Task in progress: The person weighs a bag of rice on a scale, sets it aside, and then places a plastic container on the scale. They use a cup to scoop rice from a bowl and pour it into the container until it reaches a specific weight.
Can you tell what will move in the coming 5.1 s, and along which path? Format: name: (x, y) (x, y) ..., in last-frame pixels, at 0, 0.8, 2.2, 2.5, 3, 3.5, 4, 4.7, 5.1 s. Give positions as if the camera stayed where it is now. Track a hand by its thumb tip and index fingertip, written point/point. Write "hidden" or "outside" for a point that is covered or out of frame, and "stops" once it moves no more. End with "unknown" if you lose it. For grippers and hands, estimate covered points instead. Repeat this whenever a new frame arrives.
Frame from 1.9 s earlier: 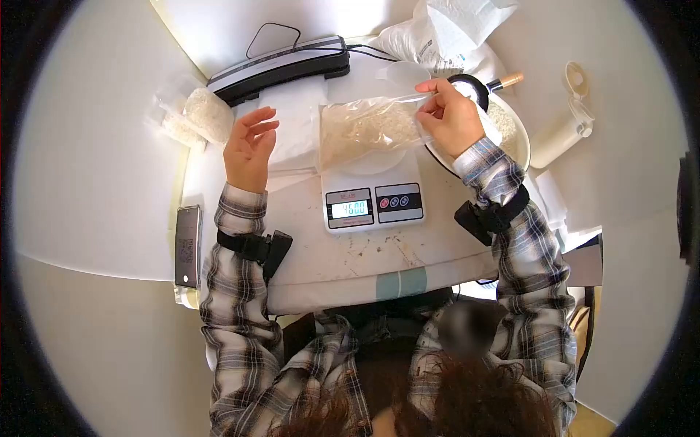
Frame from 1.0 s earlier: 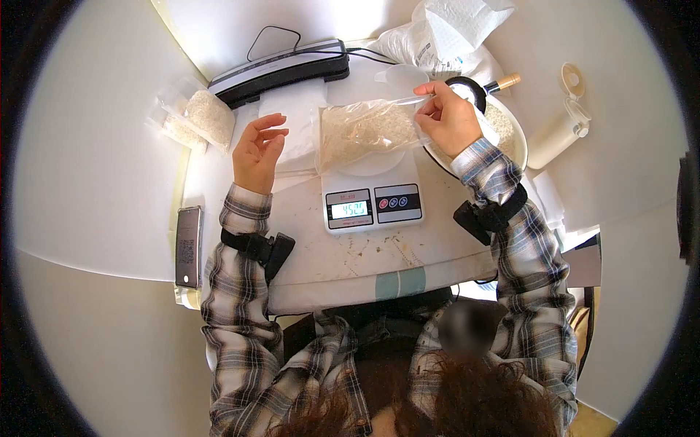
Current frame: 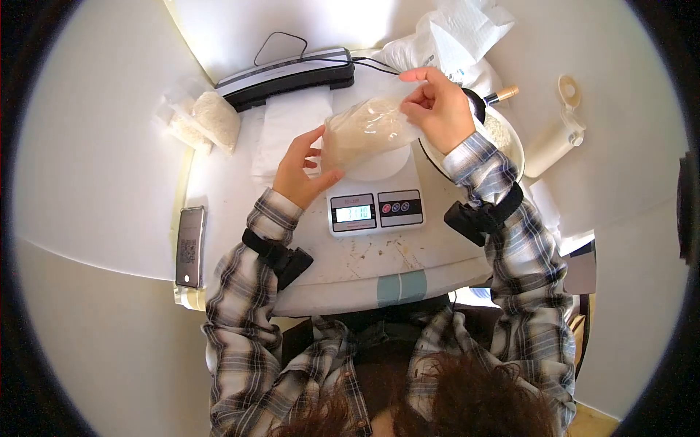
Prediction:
clear plastic bag of rice: (365, 134) (357, 125) (361, 109) (360, 108) (364, 108) (369, 117) stops
left hand: (339, 174)/(322, 129) (339, 162)/(338, 88) (363, 160)/(344, 106) (360, 162)/(340, 102) (361, 156)/(343, 106) (368, 171)/(351, 112) (368, 172)/(349, 109) (254, 114)/(270, 105) (269, 117)/(283, 109)
right hand: (408, 106)/(406, 85) (354, 61)/(353, 55) (387, 142)/(393, 106) (388, 145)/(394, 101) (386, 146)/(392, 112) (390, 157)/(399, 104) (393, 157)/(401, 99) (471, 137)/(468, 125) (484, 145)/(479, 140)

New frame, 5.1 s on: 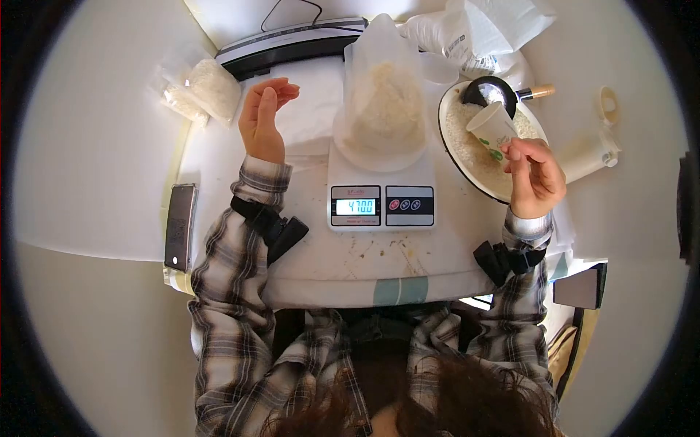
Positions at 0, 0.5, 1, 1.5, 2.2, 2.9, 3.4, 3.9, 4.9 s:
white paper cup with green leaf print: (493, 131) (493, 131) (493, 131) (493, 131) (495, 133) (505, 138) (485, 143) (494, 133) (523, 132)
left hand: (265, 90)/(283, 82) (287, 94)/(301, 93) (292, 97)/(304, 97) (295, 99)/(305, 97) (289, 99)/(300, 97) (291, 100)/(302, 98) (291, 100)/(302, 99) (292, 99)/(303, 99) (363, 111)/(382, 49)
right hand: (517, 150)/(513, 144) (519, 158)/(518, 152) (515, 157)/(514, 154) (518, 158)/(514, 152) (500, 157)/(516, 121) (516, 150)/(527, 122) (488, 161)/(507, 129) (503, 149)/(527, 120) (516, 149)/(543, 122)

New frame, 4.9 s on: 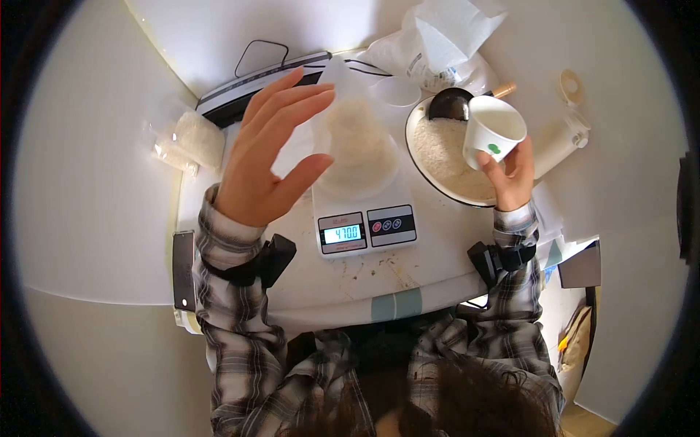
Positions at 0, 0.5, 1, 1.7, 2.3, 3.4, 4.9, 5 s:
white paper cup with green leaf print: (492, 133) (507, 126) (406, 53) (379, 48) (356, 49) (481, 159) (390, 40) (382, 44)
left hand: (324, 154)/(330, 99) (344, 157)/(324, 121) (345, 158)/(366, 112) (341, 163)/(365, 106) (340, 163)/(347, 108) unknown
right hand: (480, 154)/(504, 121) (490, 163)/(519, 106) (428, 94)/(430, 9) (413, 67)/(359, 12) (395, 48)/(333, 10) (489, 176)/(483, 136) (429, 78)/outside (418, 75)/(379, 0)

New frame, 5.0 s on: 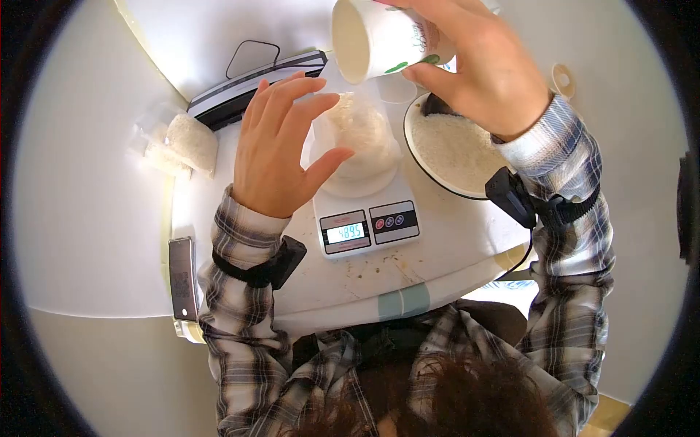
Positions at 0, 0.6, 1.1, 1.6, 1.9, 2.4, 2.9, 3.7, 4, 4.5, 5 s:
white paper cup with green leaf print: (389, 39) (371, 44) (373, 45) (477, 127) (480, 150) (478, 150) (472, 146) (473, 138) (478, 119) (408, 36) (373, 44)
left hand: (345, 147)/(333, 100) (349, 147)/(330, 103) (349, 149)/(336, 101) (346, 153)/(339, 95) (345, 155)/(340, 96) (344, 156)/(340, 85) (341, 154)/(332, 77) (339, 149)/(318, 74) (336, 149)/(321, 78) (335, 156)/(324, 87) (334, 155)/(323, 93)
right hand: (428, 69)/outside (419, 47)/(366, 8) (415, 43)/outside (485, 145)/(486, 100) (486, 167)/(483, 128) (480, 159)/(479, 109) (459, 152)/(457, 112) (482, 160)/(483, 122) (484, 148)/(494, 101) (440, 63)/outside (399, 42)/(352, 0)

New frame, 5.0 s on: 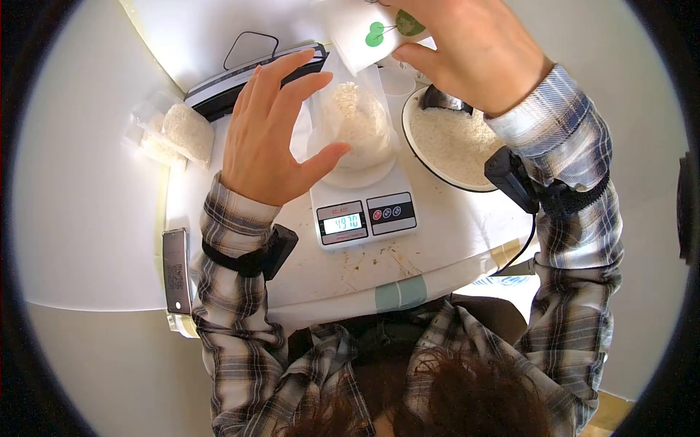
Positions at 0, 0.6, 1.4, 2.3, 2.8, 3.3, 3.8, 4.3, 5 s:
white paper cup with green leaf print: (378, 31) (429, 32) (466, 140) (433, 31) (381, 32) (411, 28) (462, 122) (469, 134) (469, 134)
left hand: (334, 142)/(326, 79) (335, 142)/(331, 81) (334, 137)/(330, 77) (336, 140)/(334, 79) (335, 140)/(328, 80) (335, 140)/(329, 82) (341, 132)/(319, 75) (284, 94)/(281, 84) (313, 106)/(313, 103)
right hand: (404, 30)/outside (450, 58)/outside (467, 158)/(467, 121) (452, 62)/outside (410, 35)/outside (433, 34)/outside (464, 140)/(475, 106) (432, 117)/(431, 96) (383, 102)/(387, 96)

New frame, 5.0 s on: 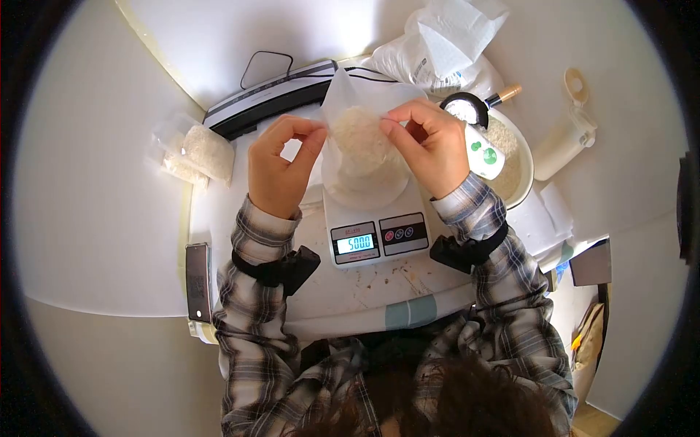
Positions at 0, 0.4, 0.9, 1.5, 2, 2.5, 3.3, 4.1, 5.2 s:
clear plastic bag of rice: (364, 140) (367, 140) (345, 150) (226, 188) (198, 191) (190, 190) (163, 193) (164, 193) (180, 193)
left hand: (318, 136)/(319, 132) (315, 133)/(316, 133) (271, 130)/(272, 132) (167, 196)/(173, 189) (168, 218)/(172, 214) (226, 194)/(172, 205) (185, 186)/(165, 200) (179, 187)/(164, 195) (195, 204)/(160, 206)
right hand: (387, 129)/(391, 122) (391, 128)/(396, 125) (400, 130)/(401, 131) (430, 161)/(416, 139) (433, 173)/(418, 153) (427, 179)/(413, 158) (436, 180)/(423, 159) (440, 180)/(427, 162) (430, 204)/(426, 198)

